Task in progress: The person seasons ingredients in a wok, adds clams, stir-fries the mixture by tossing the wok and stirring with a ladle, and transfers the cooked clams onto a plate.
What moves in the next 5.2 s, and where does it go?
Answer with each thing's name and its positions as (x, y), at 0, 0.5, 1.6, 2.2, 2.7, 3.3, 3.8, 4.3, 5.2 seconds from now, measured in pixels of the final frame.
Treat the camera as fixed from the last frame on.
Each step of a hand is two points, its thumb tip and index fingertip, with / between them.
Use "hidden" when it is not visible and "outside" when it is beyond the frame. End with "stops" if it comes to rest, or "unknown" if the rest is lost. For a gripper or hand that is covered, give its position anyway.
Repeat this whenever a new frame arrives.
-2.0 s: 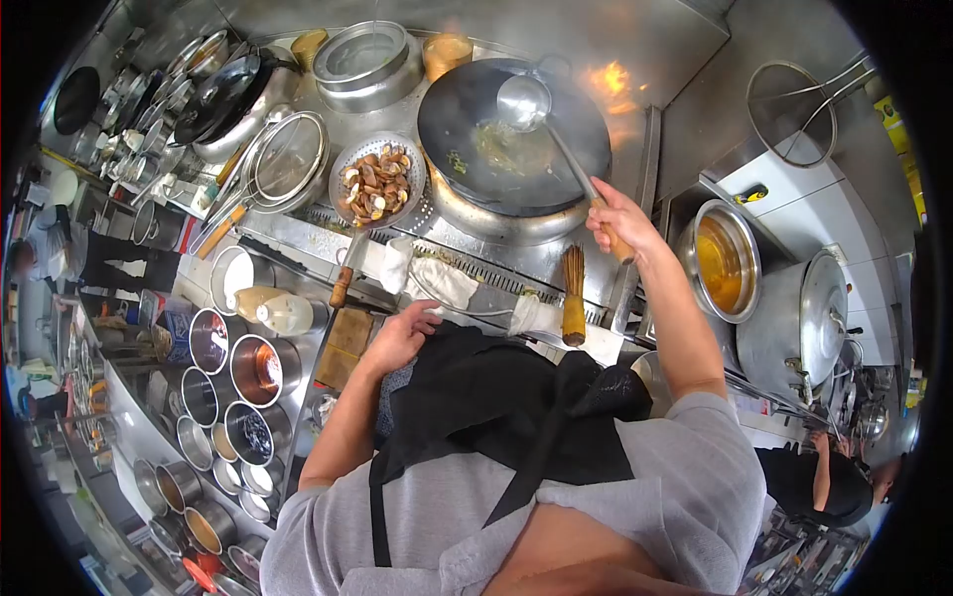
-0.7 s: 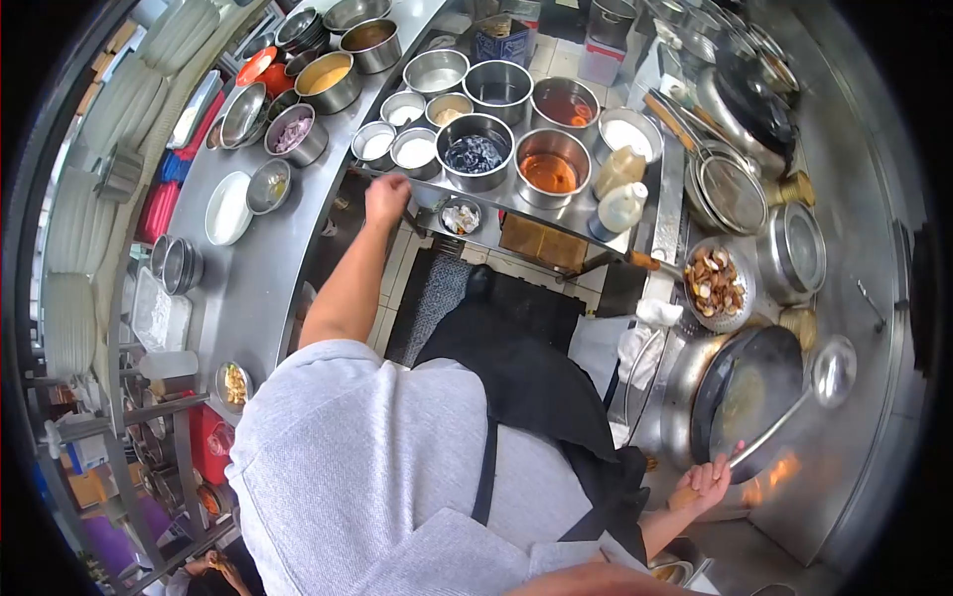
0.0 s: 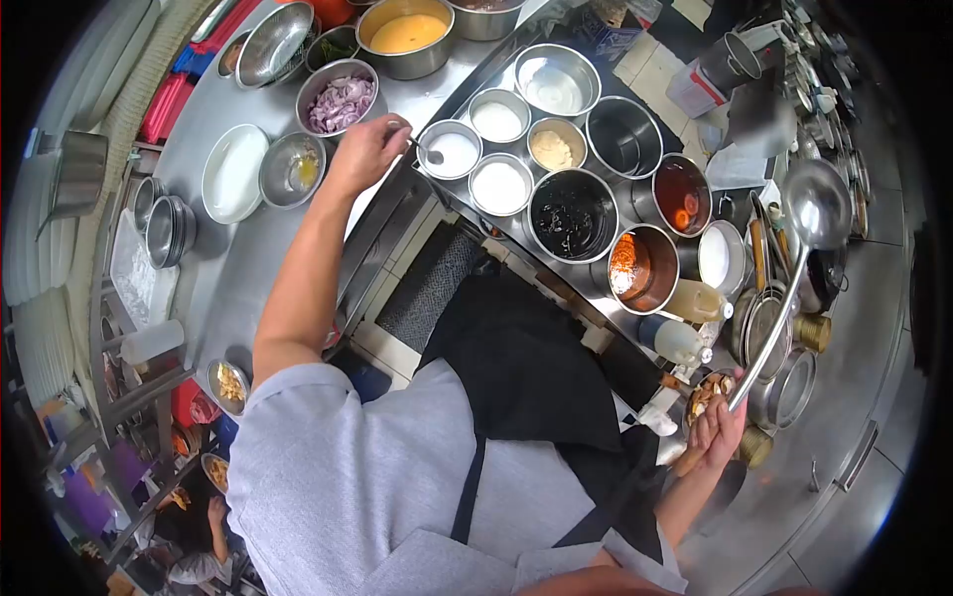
long steel ladle with wooden handle: (783, 308) (753, 274) (723, 261) (655, 266) (642, 272) (659, 269) (663, 263) (694, 271) (689, 270)
small metal seasoning spoon: (418, 146) (477, 173) (490, 186) (465, 174) (479, 112) (483, 120) (487, 106) (520, 125) (534, 125)
left hand: (406, 131)/(404, 129) (457, 169)/(456, 170) (484, 180)/(485, 181) (434, 164)/(443, 166) (480, 111)/(476, 108) (465, 109)/(470, 114) (452, 96)/(458, 98) (535, 124)/(531, 126) (507, 110)/(515, 114)
right hand: (725, 401)/(740, 369) (725, 356)/(731, 321) (706, 361)/(712, 327) (687, 383)/(686, 335) (676, 394)/(673, 344) (681, 396)/(683, 346) (686, 382)/(688, 331) (700, 387)/(705, 337) (695, 384)/(704, 330)

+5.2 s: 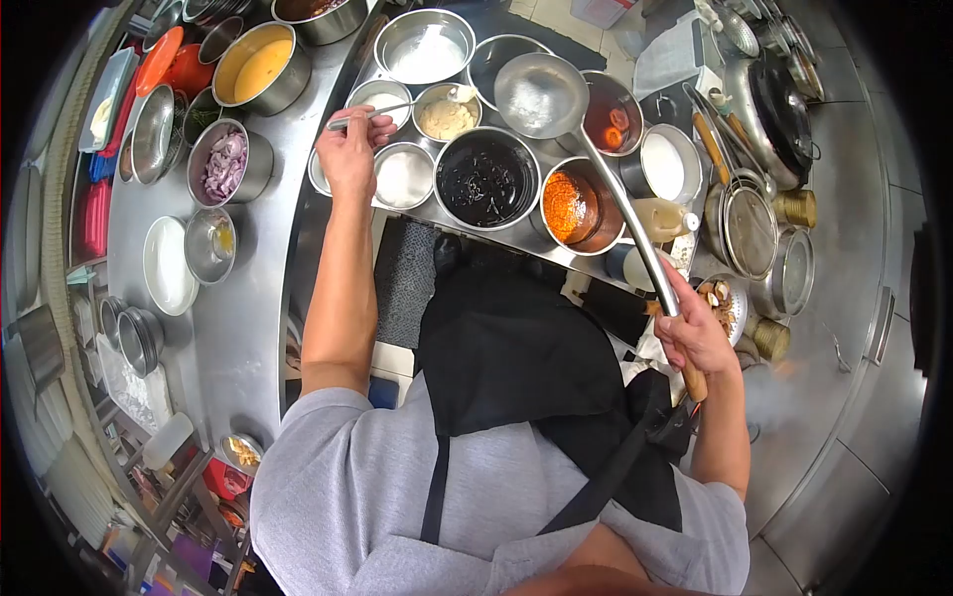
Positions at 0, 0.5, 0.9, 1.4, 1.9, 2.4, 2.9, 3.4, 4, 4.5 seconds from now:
long steel ladle with wooden handle: (621, 200) (599, 230) (571, 238) (588, 267) (622, 334) (721, 484) (707, 469) (703, 469) (705, 488) (710, 479)
small metal seasoning spoon: (405, 106) (343, 130) (361, 140) stops
left hand: (360, 109)/(372, 108) (331, 134)/(331, 130) (325, 167)/(299, 159) (324, 201)/(306, 178) (419, 305)/(402, 266) (441, 324)/(443, 307) (504, 302)/(518, 296) (501, 292)/(511, 290) (518, 332)/(530, 331) (508, 337)/(519, 330)
right hand: (664, 328)/(661, 260) (657, 349)/(648, 280) (640, 352)/(630, 284) (640, 406)/(640, 332) (628, 401)/(627, 348) (685, 521)/(701, 497) (681, 486)/(689, 475) (682, 475)/(692, 473) (673, 490)/(694, 492) (681, 485)/(698, 484)

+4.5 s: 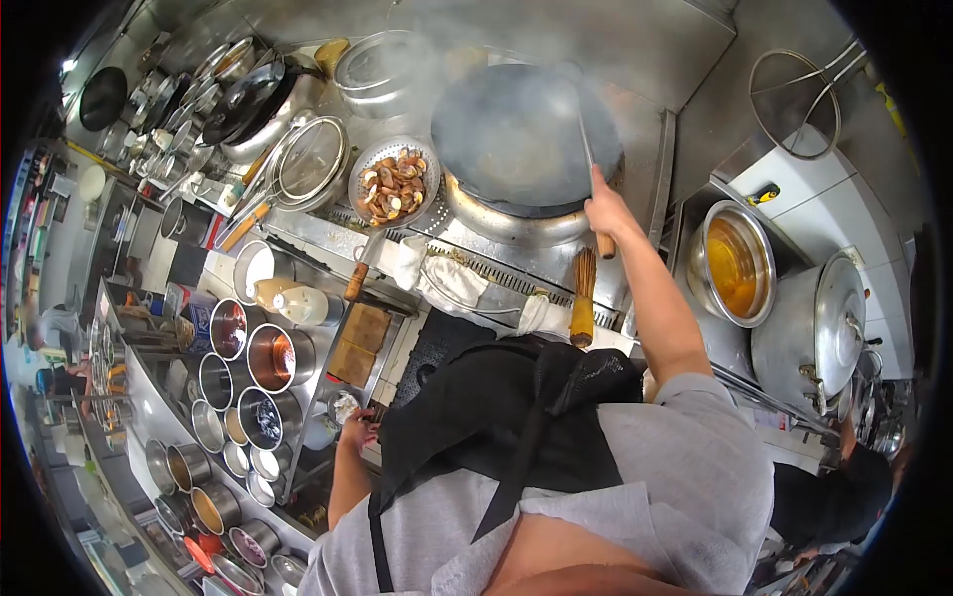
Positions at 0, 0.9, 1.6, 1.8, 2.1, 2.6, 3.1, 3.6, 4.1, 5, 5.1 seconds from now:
long steel ladle with wooden handle: (587, 149) (411, 169) (207, 396) (203, 401) (184, 403) (189, 403) (290, 257) (589, 181) (562, 175) (591, 202) (589, 199)
translucent squeeze bottle of light brown sauce: (305, 305) (305, 305) (305, 305) (305, 305) (305, 305) (305, 305) (305, 305) (303, 301) (271, 259) (475, 137) (470, 139)
left hand: (369, 423)/(373, 410) (371, 463)/(372, 447) (375, 502)/(373, 492) (368, 491)/(363, 479) (352, 481)/(348, 467) (358, 486)/(356, 472) (335, 400)/(329, 388) (323, 299)/(291, 311) (276, 266)/(257, 250) (461, 158)/(473, 114) (456, 162)/(463, 116)
right hand: (592, 201)/(599, 167) (469, 284)/(468, 231) (230, 402)/(217, 384) (219, 411)/(213, 388) (202, 419)/(194, 392) (210, 415)/(203, 390) (378, 346)/(364, 275) (583, 237)/(601, 197) (558, 248)/(571, 205) (606, 293)/(616, 248) (609, 286)/(615, 243)

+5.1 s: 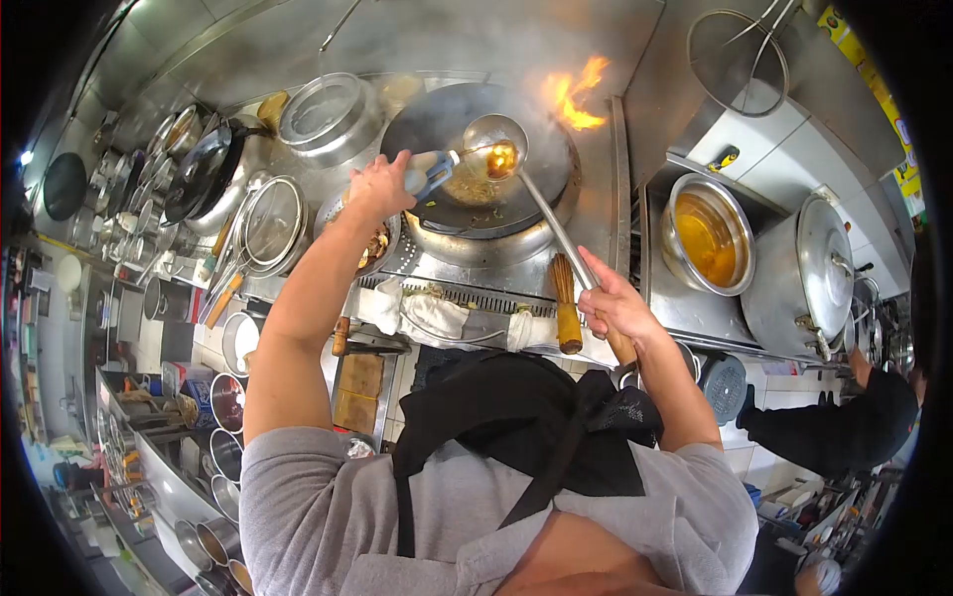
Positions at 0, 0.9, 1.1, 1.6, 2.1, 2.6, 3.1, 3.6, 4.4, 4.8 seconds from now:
long steel ladle with wooden handle: (546, 215) (481, 217) (487, 204) (499, 200) (571, 216) (563, 198) (546, 217) (518, 213) (485, 183) (466, 213)
translucent squeeze bottle of light brown sauce: (418, 176) (292, 358) (300, 363) stops
brown-stained squeeze bottle of dark sauce: (264, 363) (264, 363) (264, 363) (264, 363) (264, 355) (191, 197) (404, 131) (250, 256) (270, 352) (271, 357)
left hand: (410, 204)/(407, 155) (312, 359)/(270, 360) (313, 368)/(278, 367) (269, 380)/(244, 381) (281, 356)/(243, 362) (209, 217)/(177, 195) (392, 149)/(414, 103) (270, 272)/(229, 251) (280, 363)/(249, 346) (274, 380)/(256, 352)
right hand: (583, 297)/(582, 251) (531, 246)/(514, 230) (522, 225)/(512, 210) (524, 225)/(523, 206) (608, 309)/(603, 263) (580, 297)/(590, 247) (572, 312)/(576, 261) (536, 265)/(540, 226) (490, 247)/(504, 212) (483, 276)/(494, 234)

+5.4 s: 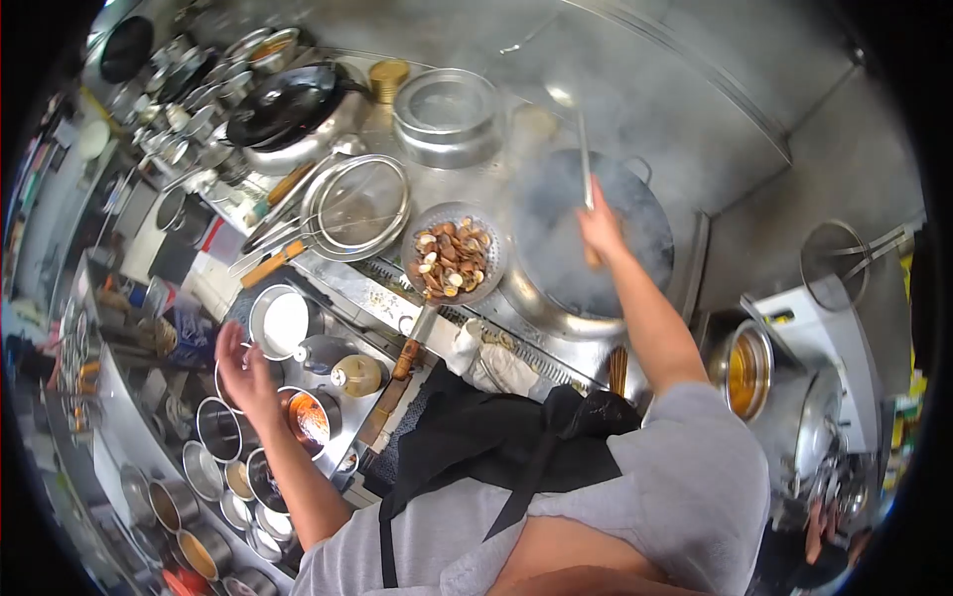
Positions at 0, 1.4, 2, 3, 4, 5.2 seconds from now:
long steel ladle with wooden handle: (584, 153) (596, 151) (630, 306) (619, 303) (636, 281) (654, 308)
left hand: (256, 352)/(230, 328) (474, 185)/(470, 182) (437, 312)/(440, 297) (459, 436)/(451, 444) (437, 447)/(431, 439) (589, 271)/(600, 250)
right hand: (581, 218)/(594, 181) (598, 232)/(610, 189) (652, 357)/(645, 331) (627, 356)/(636, 324) (637, 347)/(650, 313) (656, 403)/(667, 360)

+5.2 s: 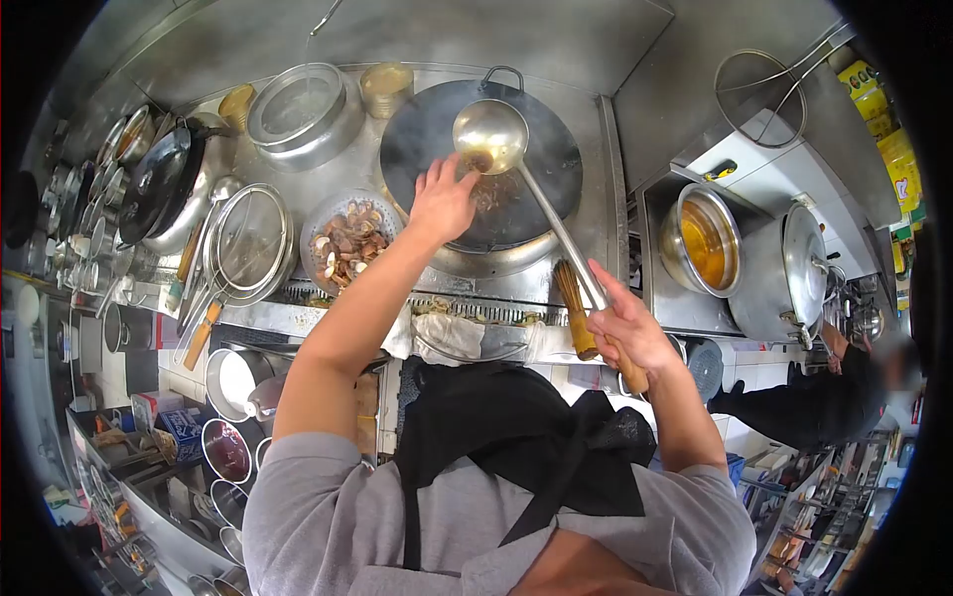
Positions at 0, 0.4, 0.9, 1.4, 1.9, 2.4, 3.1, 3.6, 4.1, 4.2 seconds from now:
long steel ladle with wooden handle: (551, 216) (588, 220) (475, 116) (302, 120) (333, 123) (364, 151) (247, 385) (254, 392) (254, 398) (250, 405)
left hand: (474, 204)/(477, 178) (519, 195)/(511, 175) (234, 294)/(275, 287) (320, 178)/(313, 176) (337, 168)/(331, 168) (293, 212)/(282, 205) (251, 404)/(260, 405) (261, 398)/(260, 408) (256, 406)/(256, 419) (255, 406)/(256, 419)
right hand: (595, 321)/(593, 266) (629, 316)/(626, 272) (506, 178)/(500, 137) (309, 130)/(321, 120) (359, 145)/(365, 125) (435, 230)/(418, 183) (319, 372)/(269, 366) (331, 373)/(282, 375) (319, 372)/(269, 377) (312, 387)/(267, 381)

